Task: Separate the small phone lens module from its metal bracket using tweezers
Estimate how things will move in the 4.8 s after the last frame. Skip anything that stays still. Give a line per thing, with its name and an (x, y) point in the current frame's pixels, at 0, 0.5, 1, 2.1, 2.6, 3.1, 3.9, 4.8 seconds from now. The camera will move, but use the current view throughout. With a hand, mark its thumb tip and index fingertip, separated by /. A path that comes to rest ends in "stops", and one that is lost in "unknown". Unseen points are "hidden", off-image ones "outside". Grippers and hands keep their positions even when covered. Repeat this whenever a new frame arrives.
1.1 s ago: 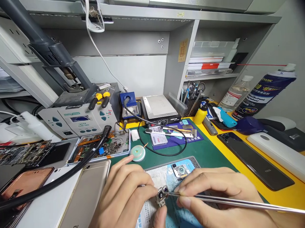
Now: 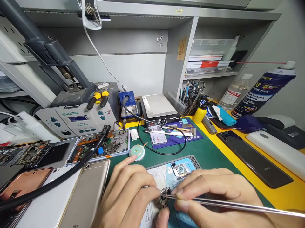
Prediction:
long steel tweezers: (233, 205) (234, 207) (236, 208) (229, 214) (223, 213) (220, 211) (222, 213) (234, 176)
phone lens module in metal bracket: (164, 197) (164, 195) (163, 194) (164, 199) (167, 202) (168, 204) (168, 204) (146, 180)
left hand: (153, 198)/(161, 198) (154, 196)/(160, 196) (152, 195)/(158, 195) (150, 200)/(158, 201) (153, 207)/(162, 204) (155, 209)/(162, 204) (159, 213)/(166, 204) (141, 186)/(144, 180)
right hand: (183, 198)/(179, 199) (182, 200)/(179, 204) (183, 202)/(181, 209) (184, 214)/(171, 189) (183, 206)/(175, 200) (183, 208)/(177, 204) (181, 211)/(176, 204) (188, 151)/(175, 144)

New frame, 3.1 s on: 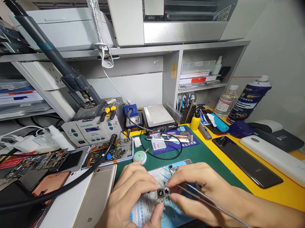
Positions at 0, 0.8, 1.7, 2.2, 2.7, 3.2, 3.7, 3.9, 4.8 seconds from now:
long steel tweezers: (203, 198) (205, 200) (213, 170) (208, 145) (204, 134) (208, 145) (203, 182) (202, 189) (204, 194)
phone lens module in metal bracket: (163, 194) (163, 195) (146, 175) (150, 179) (154, 178) (163, 174) (157, 178) (160, 182) (160, 183)
left hand: (154, 200)/(158, 192) (157, 203)/(161, 192) (142, 180)/(145, 175) (146, 185)/(148, 178) (149, 184)/(152, 178) (157, 176)/(162, 172) (150, 182)/(154, 177) (153, 186)/(158, 181) (154, 187)/(160, 184)
right hand: (174, 197)/(171, 194) (173, 200)/(170, 196) (178, 151)/(169, 147) (180, 137)/(175, 133) (181, 133)/(176, 130) (179, 145)/(182, 147) (179, 181)/(178, 184) (180, 187)/(179, 189) (175, 187)/(173, 191)

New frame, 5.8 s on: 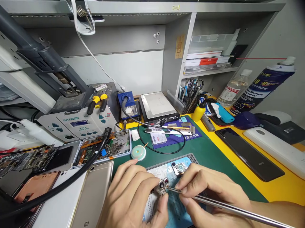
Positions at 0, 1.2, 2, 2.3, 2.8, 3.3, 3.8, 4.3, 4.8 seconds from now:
right hand: (188, 194)/(189, 208) (189, 189)/(192, 201) (185, 197)/(188, 206) (183, 197)/(186, 205) (185, 200)/(187, 208) (184, 201)/(186, 209) (186, 194)/(188, 203) stops

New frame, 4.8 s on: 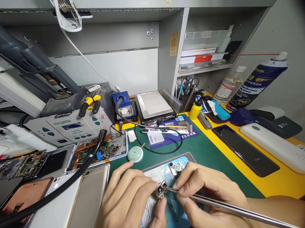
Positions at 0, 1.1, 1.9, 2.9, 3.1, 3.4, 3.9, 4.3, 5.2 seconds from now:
right hand: (184, 195)/(186, 206) (182, 195)/(185, 207) (181, 200)/(185, 213) (182, 200)/(183, 214) (181, 196)/(183, 204) (183, 197)/(185, 205) (185, 199)/(187, 206) (183, 196)/(186, 201) (183, 197)/(185, 204)

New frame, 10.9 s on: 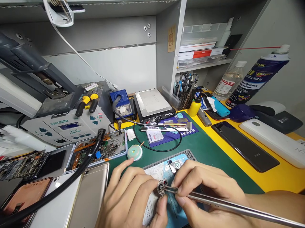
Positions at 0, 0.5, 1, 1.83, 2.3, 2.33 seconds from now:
long steel tweezers: (227, 206) (217, 206) (215, 208) (210, 208) (206, 207) (206, 207)

